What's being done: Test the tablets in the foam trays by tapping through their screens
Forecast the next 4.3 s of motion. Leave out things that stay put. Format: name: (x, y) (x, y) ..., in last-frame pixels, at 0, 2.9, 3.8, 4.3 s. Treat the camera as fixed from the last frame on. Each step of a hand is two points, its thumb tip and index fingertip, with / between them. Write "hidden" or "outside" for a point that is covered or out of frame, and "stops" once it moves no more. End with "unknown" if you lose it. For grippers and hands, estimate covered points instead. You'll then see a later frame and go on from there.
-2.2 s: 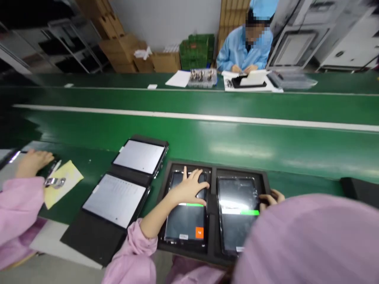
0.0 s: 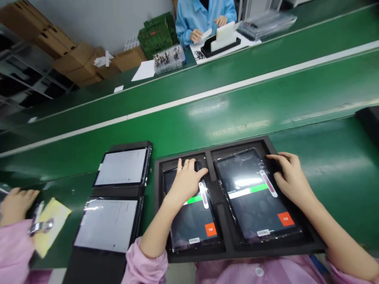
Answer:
left hand: (188, 179)/(203, 174) (170, 206)/(155, 186) (193, 150)/(194, 147) (200, 156)/(206, 152)
right hand: (274, 174)/(265, 159) (248, 227)/(246, 215) (271, 147)/(261, 136) (270, 153)/(260, 145)

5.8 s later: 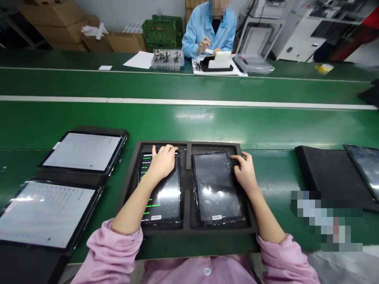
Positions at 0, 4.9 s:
left hand: (171, 156)/(178, 151) (192, 202)/(201, 207)
right hand: (237, 168)/(231, 159) (258, 162)/(257, 159)

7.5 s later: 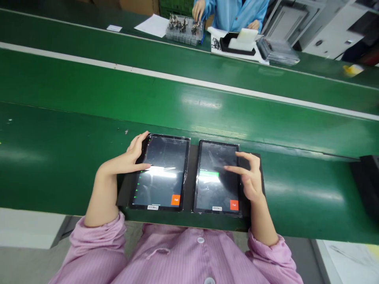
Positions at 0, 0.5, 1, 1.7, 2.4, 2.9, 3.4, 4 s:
left hand: (152, 164)/(147, 131) (174, 136)/(174, 132) (182, 141)/(181, 140) (180, 140)/(183, 138) (179, 137)/(175, 139) (178, 135)/(174, 137) (171, 130)/(179, 121) (179, 149)/(183, 156)
right hand: (242, 174)/(223, 169) (232, 142)/(227, 141) (220, 150)/(218, 144) (224, 149)/(219, 145) (225, 141)/(223, 147) (230, 145)/(227, 139) (236, 140)/(237, 128) (235, 161)/(235, 161)

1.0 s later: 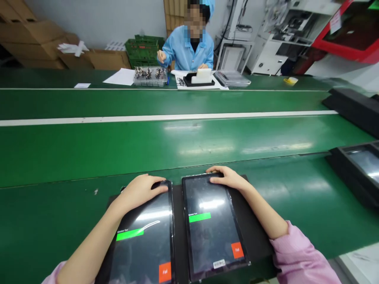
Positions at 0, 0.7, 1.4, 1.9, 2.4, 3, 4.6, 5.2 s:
left hand: (166, 187)/(166, 183) (163, 186)/(168, 179) (161, 185)/(158, 184) (160, 181)/(157, 181) (152, 177)/(160, 162) (164, 197)/(171, 202) (160, 223)/(176, 186) unknown
right hand: (209, 183)/(206, 175) (213, 181)/(207, 177) (211, 173)/(211, 178) (216, 179)/(212, 170) (222, 167)/(220, 155) (227, 191)/(228, 189) (233, 195)/(240, 174) (199, 256)/(191, 236)

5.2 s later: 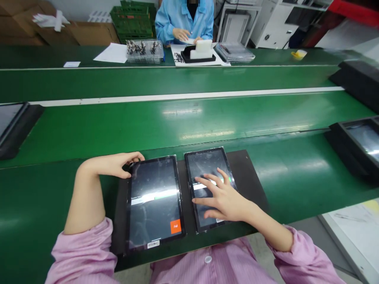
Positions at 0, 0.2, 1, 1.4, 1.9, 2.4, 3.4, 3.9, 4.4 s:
flat black foam tray with two tablets: (185, 197) (185, 197) (185, 197) (185, 197) (185, 197) (185, 197) (185, 197) (186, 183) (253, 155)
right hand: (202, 215)/(195, 200) (214, 188)/(213, 186) (226, 160)/(227, 154) (226, 160)/(227, 155) (225, 160)/(226, 156) (226, 160)/(228, 153) outside unknown

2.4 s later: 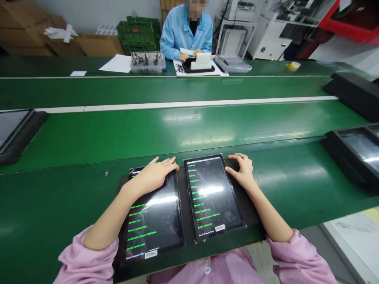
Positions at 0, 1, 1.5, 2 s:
flat black foam tray with two tablets: (186, 205) (186, 205) (185, 189) (250, 161)
left hand: (158, 173)/(176, 171) (130, 214)/(144, 189) (140, 234)/(109, 205) (219, 177)/(206, 150)
right hand: (225, 167)/(228, 159) outside unknown

